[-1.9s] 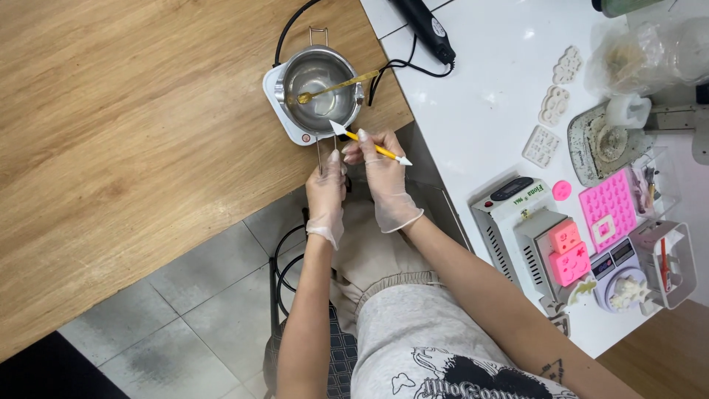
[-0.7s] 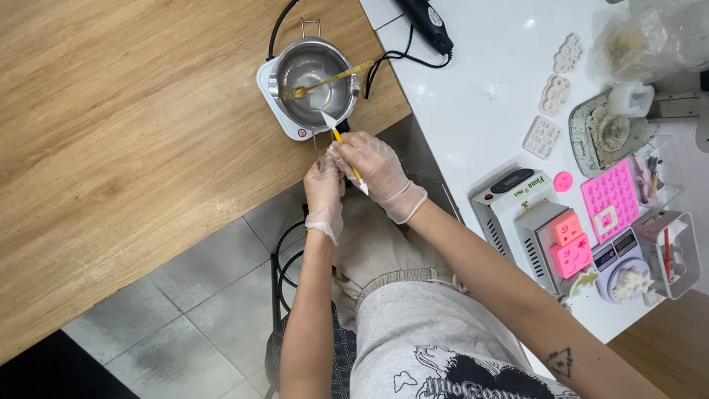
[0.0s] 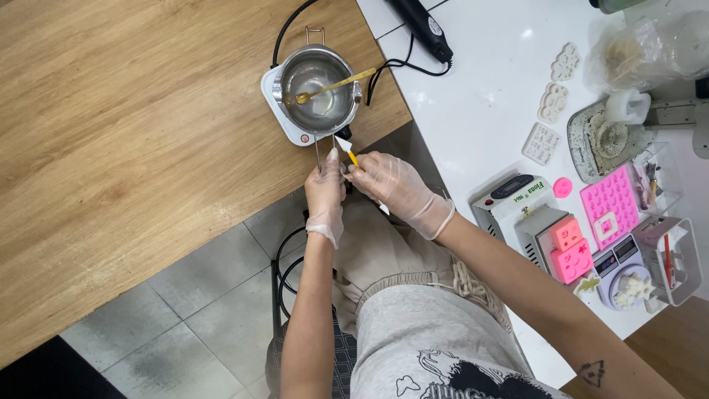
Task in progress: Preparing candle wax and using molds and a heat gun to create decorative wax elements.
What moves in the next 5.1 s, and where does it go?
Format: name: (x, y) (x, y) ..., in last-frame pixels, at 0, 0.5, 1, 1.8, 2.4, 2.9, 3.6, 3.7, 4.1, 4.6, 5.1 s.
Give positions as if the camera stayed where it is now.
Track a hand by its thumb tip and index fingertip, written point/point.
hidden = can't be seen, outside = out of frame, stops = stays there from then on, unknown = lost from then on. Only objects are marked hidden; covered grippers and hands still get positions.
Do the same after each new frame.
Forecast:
yellow sculpting tool with white tips: (361, 173) (342, 151) (339, 154) (418, 196) (583, 319) (608, 304) (604, 286) (600, 277) (594, 252) (596, 243) (592, 245)
small coral-pink silicone mold: (565, 233) (565, 233) (565, 233) (565, 233) (565, 233) (565, 233) (542, 241) (546, 239) (553, 231) stops
left hand: (332, 152)/(340, 171) (333, 155)/(340, 172) (332, 165)/(335, 175) (334, 149)/(342, 170) (306, 145)/(281, 149) (514, 225)/(531, 193) (518, 248)/(537, 224) (520, 245)/(541, 221) (528, 240)/(546, 214) stops
right hand: (353, 170)/(356, 170) (334, 151)/(333, 146) (326, 160)/(334, 157) (403, 203)/(406, 182) (573, 299)/(578, 305) (596, 290)/(601, 294) (592, 275)/(594, 275) (589, 270)/(588, 266) (584, 246)/(579, 240) (589, 238)/(580, 232) (584, 240)/(577, 233)

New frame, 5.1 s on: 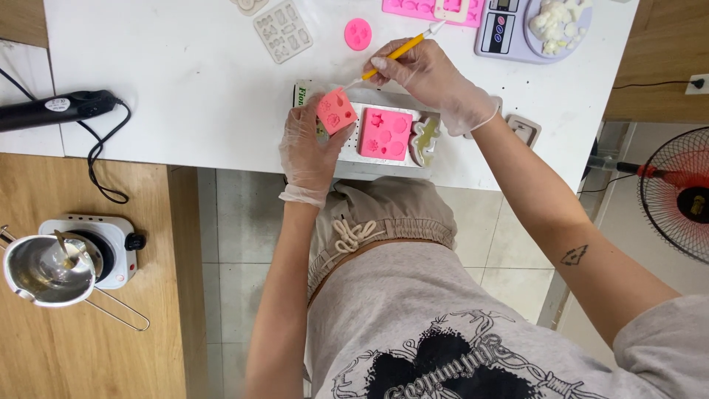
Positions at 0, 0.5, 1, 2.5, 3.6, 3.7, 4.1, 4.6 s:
yellow sculpting tool with white tips: (394, 54) (399, 57) (397, 62) (291, 70) (161, 281) (162, 282) (160, 282) (169, 234)
small coral-pink silicone mold: (336, 112) (337, 112) (335, 112) (277, 205) (165, 375) (166, 371) (162, 368) outside
left hand: (350, 128)/(322, 94) (351, 127)/(322, 94) (349, 128)/(321, 95) (316, 196)/(269, 178) (209, 334)/(171, 342) (208, 331)/(171, 340) (203, 327)/(169, 338) (171, 346)/(94, 380)
right hand: (377, 68)/(368, 66) (379, 69)/(371, 70) (379, 73)/(371, 74) (268, 78)/(263, 86) (151, 289)/(139, 288) (154, 291)/(141, 289) (151, 294)/(138, 292) (153, 247)/(148, 239)

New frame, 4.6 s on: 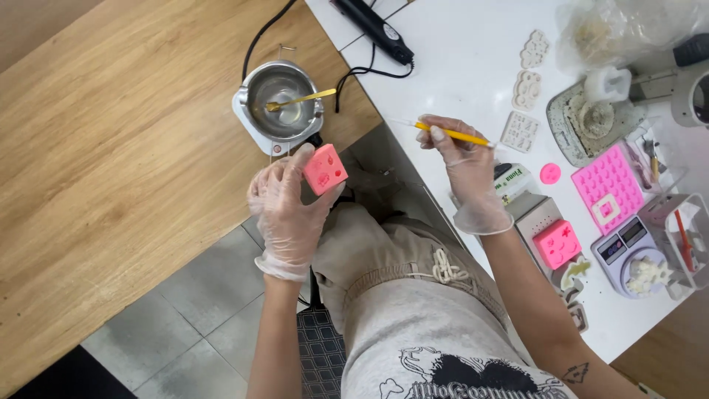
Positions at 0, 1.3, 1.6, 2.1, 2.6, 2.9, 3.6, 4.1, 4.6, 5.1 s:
yellow sculpting tool with white tips: (449, 133) (684, 225) (674, 193) (628, 166) (560, 149) (512, 141) (370, 122) (349, 139) (354, 143) (363, 135)
small coral-pink silicone mold: (325, 170) (563, 206) (550, 208) (531, 204) (497, 197) (456, 196) (275, 205) (297, 193) stops
left hand: (345, 184)/(311, 147) (558, 238)/(576, 187) (548, 236)/(555, 189) (530, 233)/(536, 184) (501, 229)/(500, 175) (464, 224)/(459, 173) (299, 221)/(267, 190) (314, 205)/(289, 179) (309, 196)/(282, 181) (313, 194)/(285, 177)
right hand: (429, 128)/(425, 121) (636, 209)/(612, 211) (632, 189)/(603, 200) (600, 168)/(577, 184) (546, 146)/(529, 169) (509, 131)/(495, 158) (363, 112)/(353, 114) (336, 138)/(330, 124) (342, 143)/(338, 129) (355, 131)/(347, 120)

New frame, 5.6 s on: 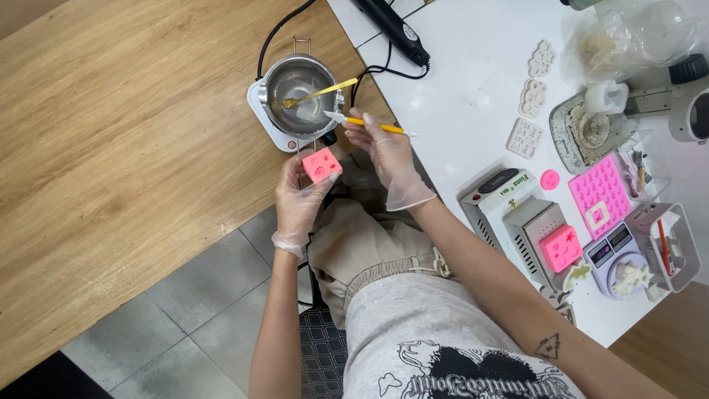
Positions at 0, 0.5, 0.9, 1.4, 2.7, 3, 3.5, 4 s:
yellow sculpting tool with white tips: (371, 124) (342, 152) (350, 159) (352, 132) (368, 122) (363, 120) (354, 119) (399, 134)
small coral-pink silicone mold: (321, 166) (321, 163) (321, 164) (326, 165) (292, 181) (279, 191) (295, 188) (356, 165)
left hand: (338, 172)/(310, 153) (339, 167)/(311, 151) (338, 166)/(309, 152) (344, 168)/(316, 152) (315, 188)/(280, 165) (299, 198)/(264, 181) (316, 196)/(279, 176) (383, 187)/(345, 144)
right hand: (367, 114)/(356, 110) (332, 150)/(326, 138) (337, 157)/(333, 148) (345, 117)/(336, 124) (344, 136)/(351, 140) (339, 132)/(346, 135) (329, 139)/(351, 131) (381, 128)/(393, 132)

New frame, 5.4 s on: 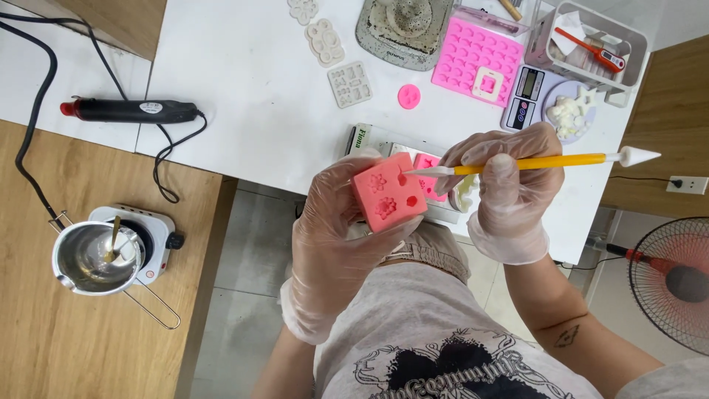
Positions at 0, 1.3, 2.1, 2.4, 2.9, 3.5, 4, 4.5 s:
yellow sculpting tool with white tips: (532, 163) (494, 146) (477, 102) (467, 99) (421, 114) (368, 109) (213, 181) (200, 218)
small coral-pink silicone mold: (389, 192) (397, 191) (383, 204) (376, 203) (374, 221) (329, 237) (197, 336) (207, 294)
left hand: (416, 231)/(377, 164) (422, 224)/(383, 162) (395, 247)/(379, 173) (390, 247)/(372, 175) (376, 272)/(380, 190) (338, 283)/(331, 206) (228, 344)/(182, 315) (225, 305)/(201, 286)
right hand: (498, 161)/(506, 158) (487, 127)/(492, 140) (424, 137)/(442, 146) (414, 136)/(432, 141) (393, 145)/(410, 155) (346, 106)/(361, 112) (190, 185)/(207, 184) (179, 223)/(190, 222)

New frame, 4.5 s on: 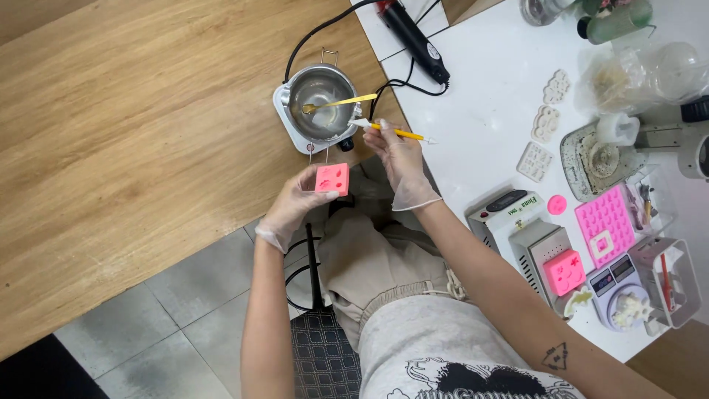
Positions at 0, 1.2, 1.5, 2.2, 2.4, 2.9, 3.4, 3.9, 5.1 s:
yellow sculpting tool with white tips: (393, 131) (363, 144) (359, 145) (363, 164) (356, 156) (358, 165) (478, 156) (596, 227) (691, 341)
small coral-pink silicone mold: (332, 180) (345, 181) (338, 182) (335, 177) (335, 177) (337, 179) (346, 165) (335, 144) (541, 209)
left hand: (340, 200)/(332, 170) (354, 198)/(346, 172) (347, 199)/(343, 170) (337, 193)/(334, 174) (335, 195)/(334, 176) (333, 195)/(337, 174) (354, 185)/(345, 157) (349, 159)/(330, 142) (534, 226)/(544, 203)
right hand: (382, 120)/(379, 126) (342, 134)/(347, 137) (337, 141)/(340, 139) (345, 155)/(345, 154) (340, 153)/(338, 148) (346, 164)/(339, 158) (451, 144)/(458, 144) (573, 203)/(579, 204) (705, 339)/(684, 330)

